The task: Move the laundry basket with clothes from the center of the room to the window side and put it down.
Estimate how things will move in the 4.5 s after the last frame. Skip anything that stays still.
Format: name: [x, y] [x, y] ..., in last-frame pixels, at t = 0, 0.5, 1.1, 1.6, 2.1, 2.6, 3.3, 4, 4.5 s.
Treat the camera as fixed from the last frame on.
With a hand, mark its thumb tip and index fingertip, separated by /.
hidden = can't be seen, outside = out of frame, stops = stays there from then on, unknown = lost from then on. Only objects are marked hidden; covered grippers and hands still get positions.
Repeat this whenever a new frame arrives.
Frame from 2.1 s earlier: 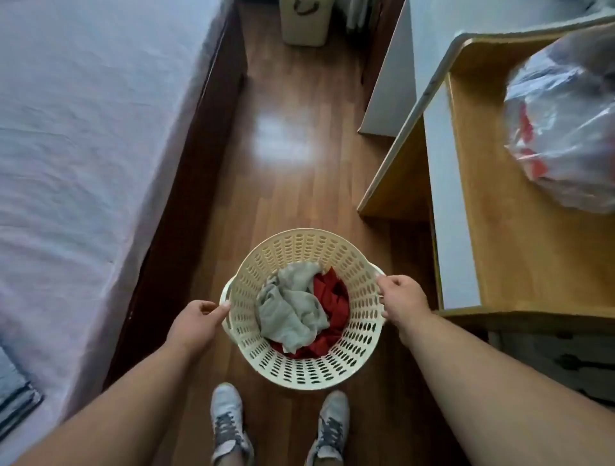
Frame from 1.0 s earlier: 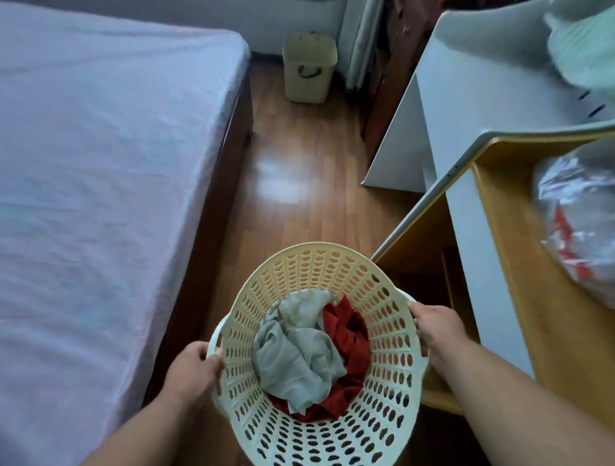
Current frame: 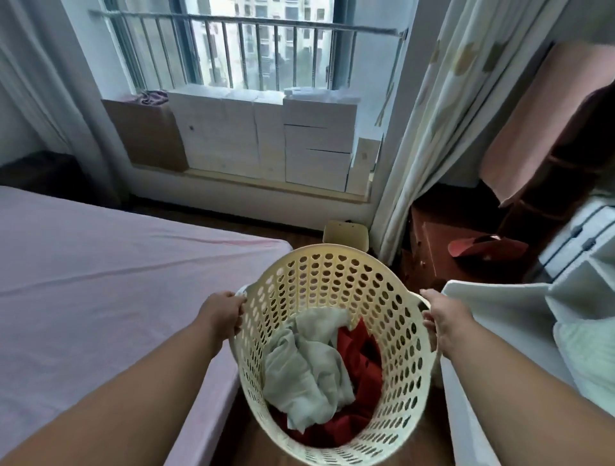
cream perforated laundry basket with clothes: [332, 354] [341, 230] [337, 173] [303, 148] [272, 133] [230, 129] [156, 125] [106, 142] [105, 169]
left hand: [242, 300]/[247, 306] [282, 197]/[284, 200] [289, 157]/[291, 159] [261, 136]/[263, 141] [225, 127]/[228, 128] [178, 125]/[182, 131] [109, 123]/[113, 126] [70, 146]/[73, 148] [78, 171]/[79, 174]
right hand: [418, 293]/[419, 307] [404, 194]/[404, 206] [377, 142]/[376, 147] [334, 127]/[332, 133] [290, 102]/[289, 111] [238, 96]/[241, 102] [161, 97]/[165, 101] [110, 118]/[114, 121] [111, 149]/[114, 150]

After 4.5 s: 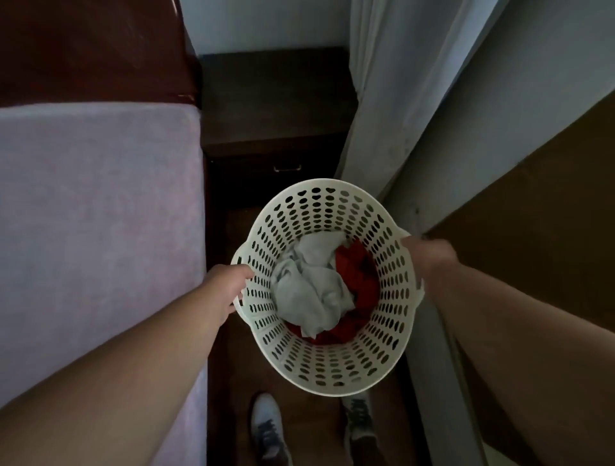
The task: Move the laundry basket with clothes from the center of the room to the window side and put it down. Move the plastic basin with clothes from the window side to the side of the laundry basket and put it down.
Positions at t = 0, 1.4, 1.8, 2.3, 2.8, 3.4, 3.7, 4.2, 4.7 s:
left hand: [252, 275]/[252, 276] [308, 228]/[305, 233] [482, 253]/[434, 248] unknown
right hand: [403, 244]/[405, 254] [416, 214]/[418, 232] outside unknown

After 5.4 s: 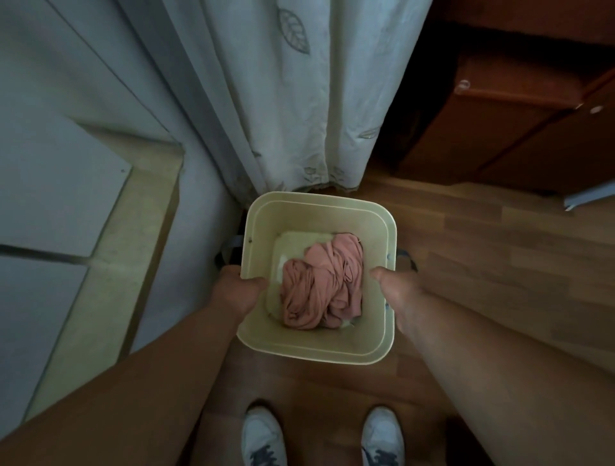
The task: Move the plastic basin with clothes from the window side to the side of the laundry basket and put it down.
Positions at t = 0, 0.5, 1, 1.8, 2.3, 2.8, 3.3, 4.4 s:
cream square plastic basin with pink cloth: [318, 277] [344, 312] hidden hidden hidden hidden hidden hidden
left hand: [269, 282]/[259, 279] [210, 329]/[215, 319] unknown
right hand: [372, 272]/[378, 265] [450, 292]/[457, 295] unknown

